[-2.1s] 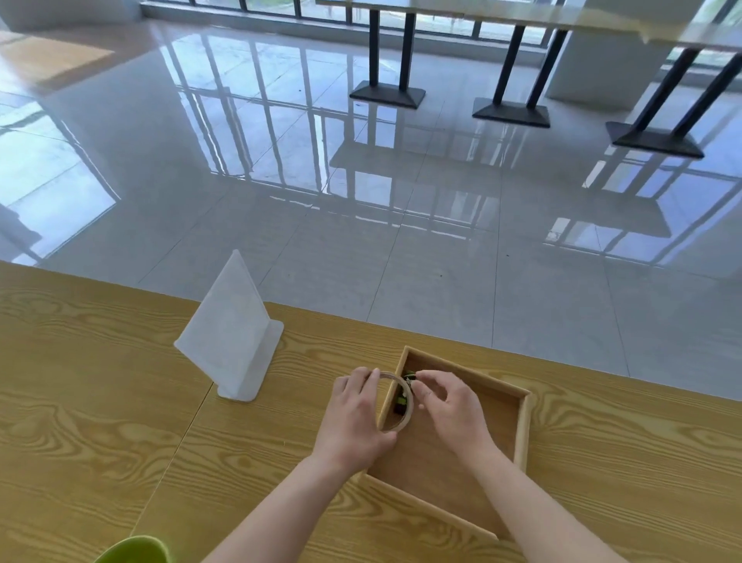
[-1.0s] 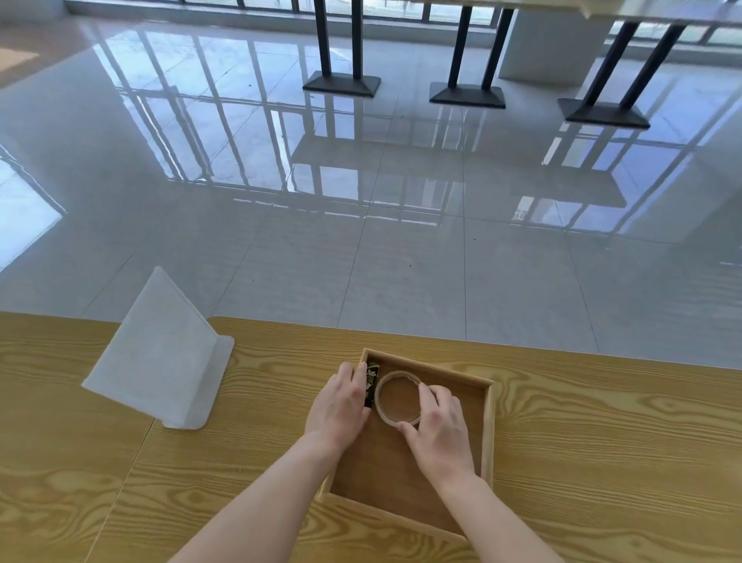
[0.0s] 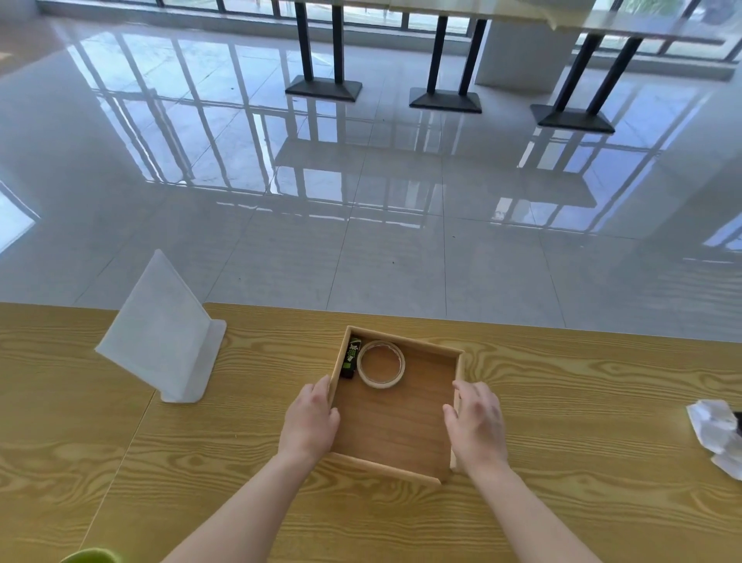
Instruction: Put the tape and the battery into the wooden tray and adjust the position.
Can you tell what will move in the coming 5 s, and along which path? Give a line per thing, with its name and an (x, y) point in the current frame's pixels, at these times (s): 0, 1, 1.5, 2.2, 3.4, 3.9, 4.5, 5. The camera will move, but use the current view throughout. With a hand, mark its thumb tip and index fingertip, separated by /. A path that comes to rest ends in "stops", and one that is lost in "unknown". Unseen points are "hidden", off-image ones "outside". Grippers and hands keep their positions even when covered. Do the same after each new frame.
wooden tray: (394, 404) (321, 406) (289, 383) (282, 380) (280, 381) (275, 374) stops
left hand: (332, 404)/(327, 372) (243, 425)/(254, 409) (206, 413)/(210, 394) (187, 416)/(201, 406) (191, 412)/(196, 407) (237, 395)/(226, 351) (369, 444)/(362, 376) (566, 549)/(557, 463)
right hand: (447, 407)/(456, 384) (377, 410)/(383, 402) (339, 386)/(348, 370) (329, 385)/(340, 368) (321, 387)/(339, 371) (321, 385)/(341, 363) (415, 447)/(452, 415) outside/(656, 533)

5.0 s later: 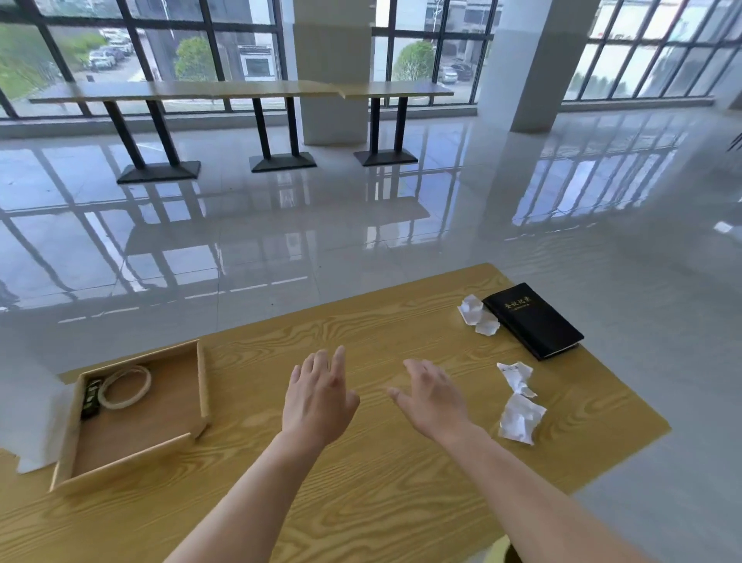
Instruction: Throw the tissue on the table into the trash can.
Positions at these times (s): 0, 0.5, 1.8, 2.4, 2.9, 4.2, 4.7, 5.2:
crumpled white tissue: (521, 419) (521, 419) (567, 420) (692, 515) outside outside outside outside
crumpled white tissue: (516, 377) (516, 377) (532, 362) (654, 479) outside outside outside outside
left hand: (354, 385)/(338, 341) (478, 404)/(468, 371) (506, 372)/(504, 379) (615, 497)/(635, 519) outside outside outside outside
right hand: (390, 384)/(407, 359) (526, 412)/(525, 393) (567, 430)/(561, 428) (706, 533)/(701, 532) outside outside outside outside

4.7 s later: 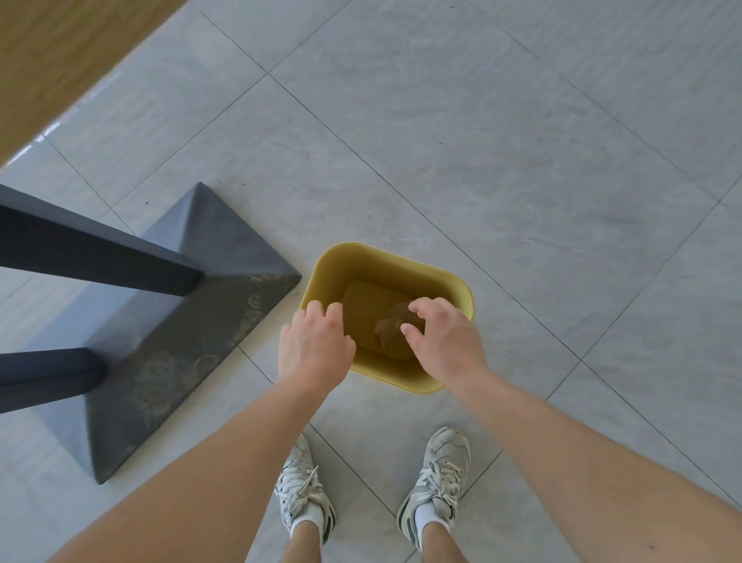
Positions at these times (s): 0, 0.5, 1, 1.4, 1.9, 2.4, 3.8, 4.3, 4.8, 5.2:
left hand: (344, 324)/(338, 314) (357, 327)/(346, 305) (394, 391)/(362, 320) unknown
right hand: (405, 322)/(411, 305) (417, 326)/(427, 302) (465, 390)/(483, 340) unknown

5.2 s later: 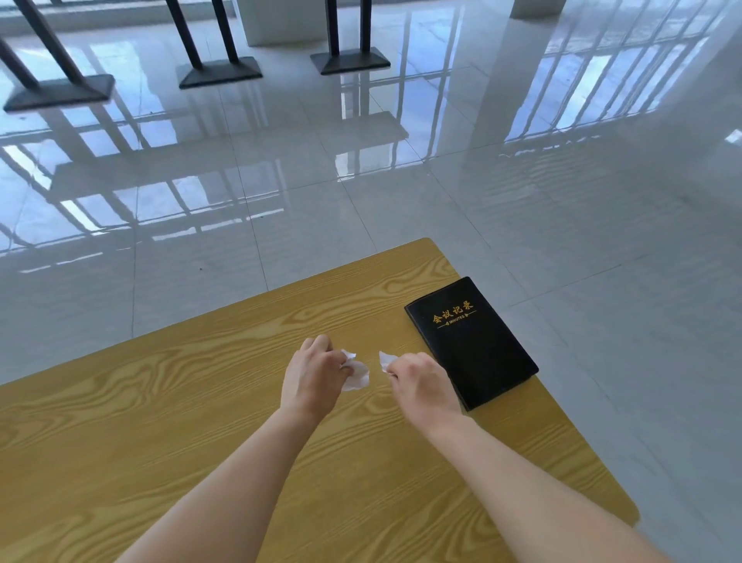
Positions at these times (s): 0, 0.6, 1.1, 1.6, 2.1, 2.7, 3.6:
crumpled white tissue: (354, 371) (377, 451) outside outside outside outside outside
crumpled white tissue: (388, 363) (423, 437) outside outside outside outside outside
left hand: (347, 363)/(341, 370) (368, 439)/(363, 446) outside/(379, 559) outside outside outside outside
right hand: (398, 367)/(392, 369) (440, 448)/(436, 453) outside outside outside outside outside

